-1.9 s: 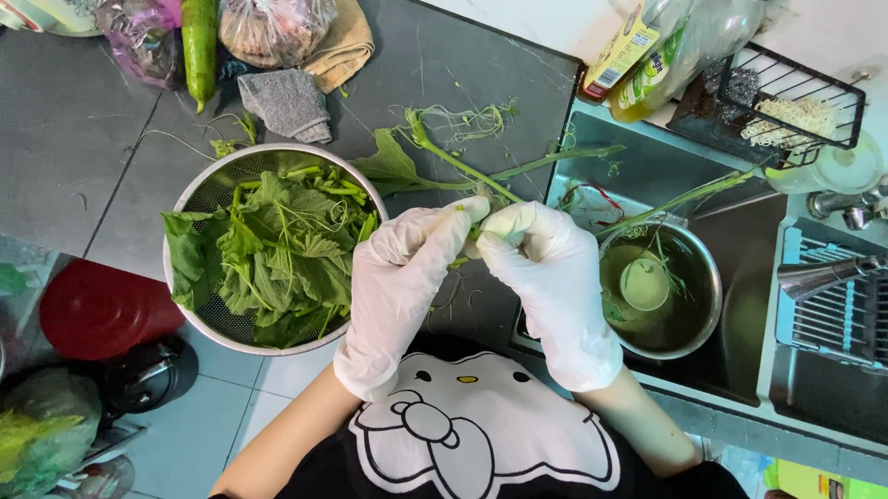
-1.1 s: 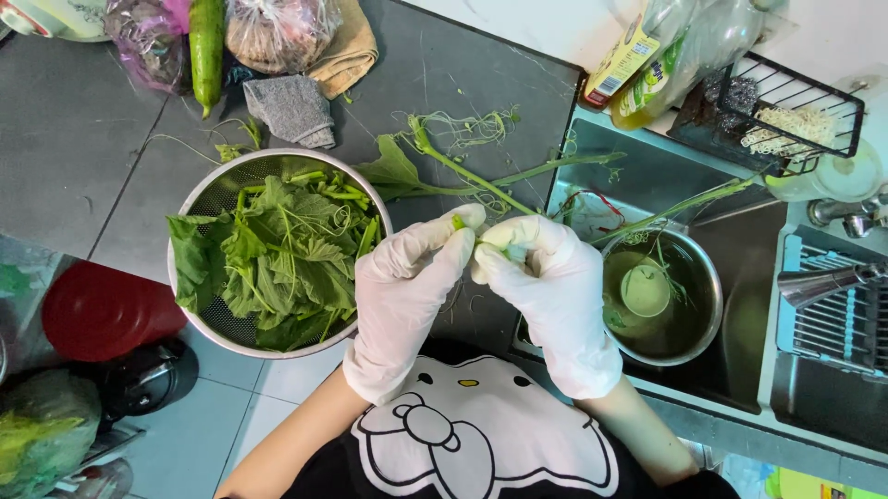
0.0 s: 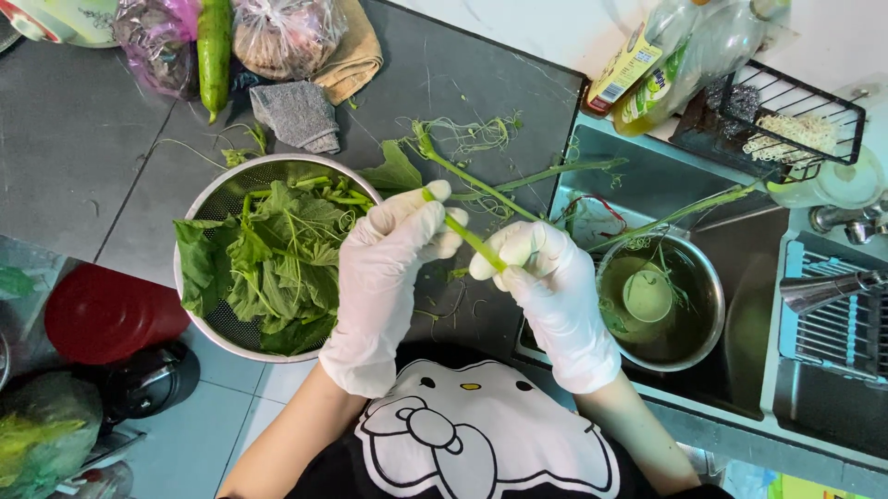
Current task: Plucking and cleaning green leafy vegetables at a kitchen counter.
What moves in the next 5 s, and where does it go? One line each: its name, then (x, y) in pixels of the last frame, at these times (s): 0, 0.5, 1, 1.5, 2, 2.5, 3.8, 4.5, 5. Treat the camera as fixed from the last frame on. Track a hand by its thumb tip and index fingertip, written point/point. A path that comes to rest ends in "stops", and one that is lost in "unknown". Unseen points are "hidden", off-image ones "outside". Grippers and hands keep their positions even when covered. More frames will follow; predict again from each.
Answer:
leafy green shoot with tendrils: (472, 240) (442, 225) (454, 257) (491, 259) (490, 252) (492, 247) (505, 253) (482, 246) (469, 241)
left hand: (435, 212)/(438, 191) (367, 171)/(369, 153) (477, 213)/(451, 199) (489, 272)/(490, 257) (486, 265)/(492, 253) (486, 258)/(487, 248) (511, 274)/(494, 252) (475, 256)/(464, 240) (477, 253)/(466, 236)
right hand: (500, 270)/(509, 265) (573, 274)/(576, 273) (512, 228)/(512, 211) (527, 201)/(521, 191) (538, 220)/(531, 208) (506, 254)/(504, 223) (562, 227)/(551, 206) (361, 210)/(362, 184) (485, 252)/(483, 226)

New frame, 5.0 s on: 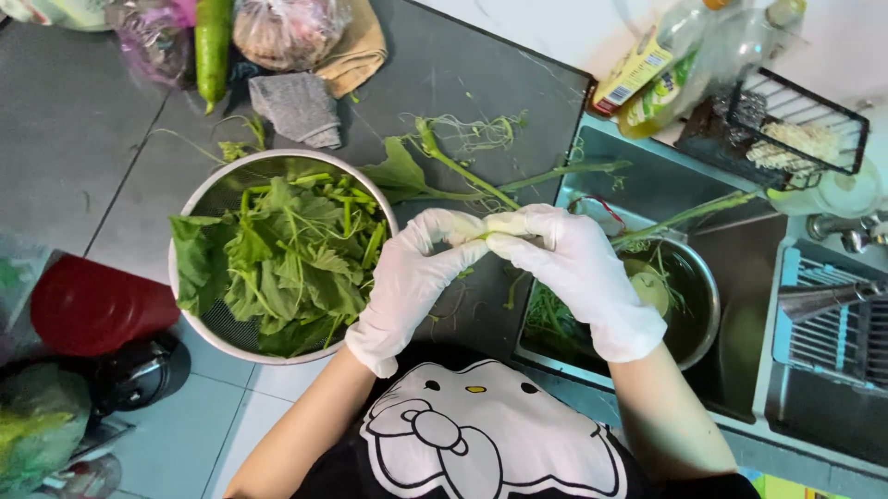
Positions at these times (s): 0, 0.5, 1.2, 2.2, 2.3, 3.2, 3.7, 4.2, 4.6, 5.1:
leafy green shoot with tendrils: (479, 238) (504, 264) (515, 248) (465, 205) (473, 204) (478, 218) (499, 241) (559, 249) (555, 267) (534, 279)
left hand: (487, 250)/(475, 232) (501, 270)/(501, 252) (525, 253)/(512, 236) (420, 185)/(434, 175) (425, 183)/(439, 176) (456, 204)/(461, 191) (491, 261)/(481, 219) (492, 253)/(486, 214) (490, 261)/(498, 239) (472, 273)/(508, 243)
right hand: (495, 249)/(493, 223) (509, 275)/(507, 257) (512, 263)/(517, 250) (546, 275)/(565, 240) (514, 259)/(534, 214) (527, 230)/(530, 201) (521, 240)/(517, 217) (539, 239)/(532, 203) (515, 257)/(521, 230) (508, 277)/(512, 274)

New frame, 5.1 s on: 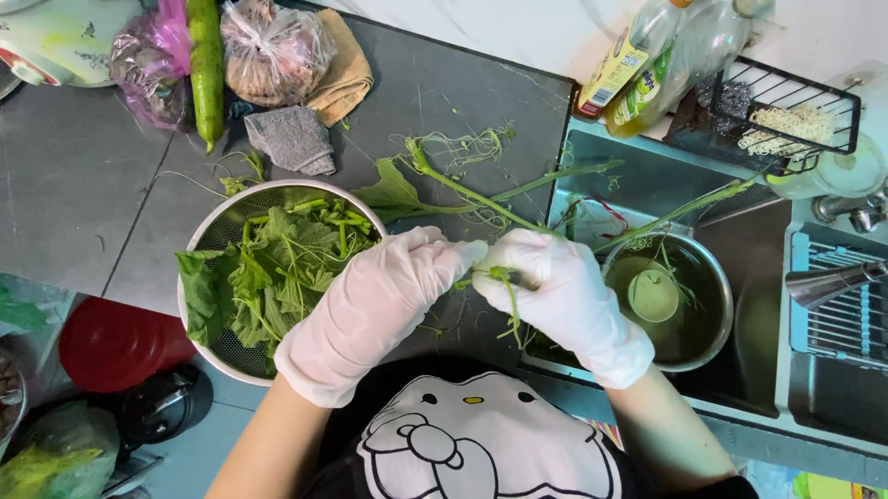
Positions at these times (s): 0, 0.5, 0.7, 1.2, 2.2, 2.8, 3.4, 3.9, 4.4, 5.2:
leafy green shoot with tendrils: (502, 280) (522, 275) (514, 278) (517, 273) (519, 269) (501, 264) (503, 264) (510, 268) (510, 273) (498, 271)
left hand: (442, 279)/(472, 247) (482, 277)/(481, 256) (477, 285)/(476, 260) (453, 245)/(459, 246) (469, 248)/(469, 230) (476, 232)/(464, 221) (473, 242)/(472, 223) (463, 267)/(469, 232) (472, 275)/(479, 257) (461, 262)/(451, 245)
right hand: (478, 280)/(482, 277) (480, 273)/(484, 270) (476, 277)/(486, 275) (487, 274)/(493, 264) (475, 261)/(490, 234) (464, 263)/(475, 248) (470, 263)/(478, 250) (469, 266)/(472, 251) (464, 277)/(479, 259) (458, 273)/(466, 257)

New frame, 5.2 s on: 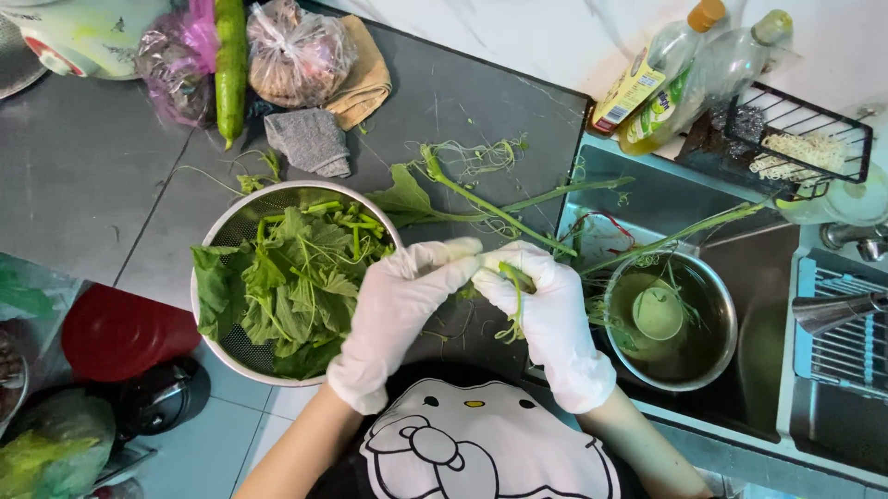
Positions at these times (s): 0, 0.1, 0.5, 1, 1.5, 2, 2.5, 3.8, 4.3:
leafy green shoot with tendrils: (512, 280) (510, 280) (490, 269) (499, 273) (468, 260) (491, 264) (486, 255) (509, 259) (501, 267)
left hand: (477, 270)/(467, 253) (474, 265)/(466, 255) (381, 208)/(383, 210) (308, 253)/(291, 230) (458, 265)/(456, 238) (466, 268)/(465, 254) (478, 262)/(473, 241) (491, 269)/(494, 259) (499, 270)/(491, 253)
right hand: (472, 280)/(480, 265) (469, 278)/(476, 264) (463, 275)/(471, 266) (468, 274)/(477, 261) (466, 275)/(467, 256) (493, 266)/(482, 257) (488, 269)/(484, 252) (510, 265)/(516, 249) (500, 266)/(513, 245)

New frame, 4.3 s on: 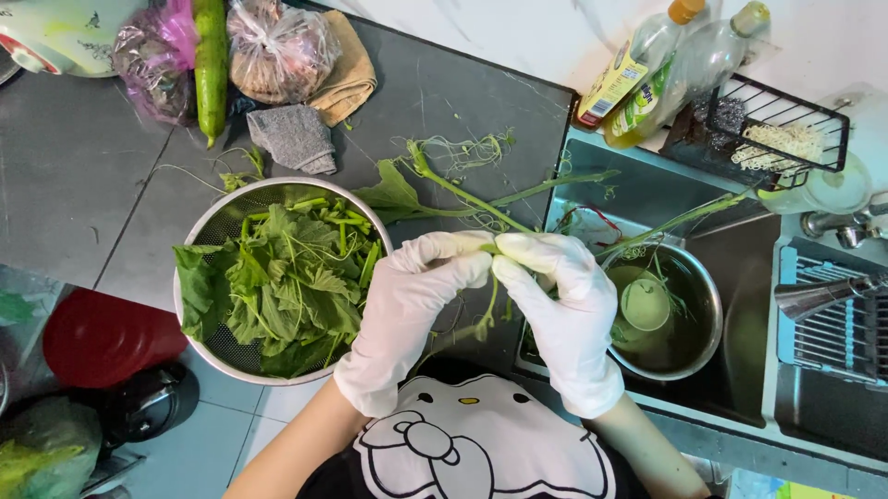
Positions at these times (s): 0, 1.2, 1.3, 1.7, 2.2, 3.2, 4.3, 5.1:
leafy green shoot with tendrils: (493, 263) (481, 249) (476, 254) (482, 258) (477, 250) (530, 230) hidden hidden
thick bare green stem: (470, 198) (470, 198) (470, 198) (470, 198) (470, 198) (470, 198) (527, 154) (610, 259)
left hand: (491, 266)/(483, 249) (309, 249)/(296, 225) (332, 243)/(319, 212) (475, 268)/(477, 257) (474, 266)/(469, 256) (473, 288)/(477, 269) (303, 287)/(276, 237) (420, 255)/(418, 224)
right hand: (492, 262)/(505, 241) (492, 262)/(495, 247) (485, 265)/(487, 249) (481, 271)/(487, 248) (475, 264)/(477, 242) (558, 202)/(551, 199) (554, 239)/(555, 225) (441, 220)/(442, 208)

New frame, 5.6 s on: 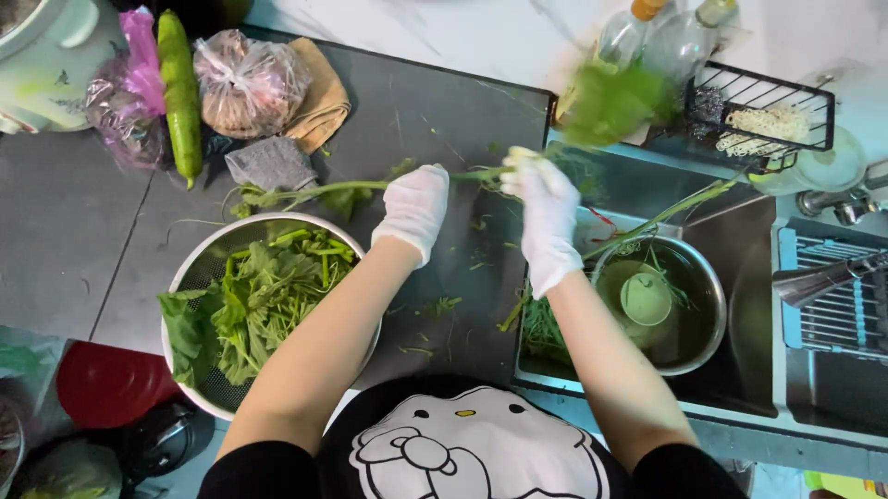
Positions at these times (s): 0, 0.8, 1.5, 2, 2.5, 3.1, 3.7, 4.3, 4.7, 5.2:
long vine with broad leaves: (444, 177) (449, 215) (437, 245) (437, 245) (437, 245) (437, 245) (437, 245) hidden hidden hidden
single green leaf with stalk: hidden hidden (425, 210) (460, 224) (486, 273) (458, 242) (372, 200) (452, 229) (471, 230) (493, 251)
left hand: (434, 180)/(429, 172) (417, 186)/(418, 185) (403, 222)/(443, 200) (433, 253)/(457, 198) (484, 256)/(485, 231) (375, 179)/(402, 182) (264, 155)/(303, 156) (435, 196)/(426, 176) (473, 227)/(470, 206) (505, 253)/(501, 232)
right hand: (530, 160)/(529, 148) (874, 334)/(867, 323) (477, 253)/(472, 237) (491, 253)/(482, 239) (487, 247)/(484, 235) (513, 268)/(516, 264) (567, 284)/(580, 267) (451, 231)/(458, 216) (477, 247)/(479, 237) (516, 197)/(514, 190)

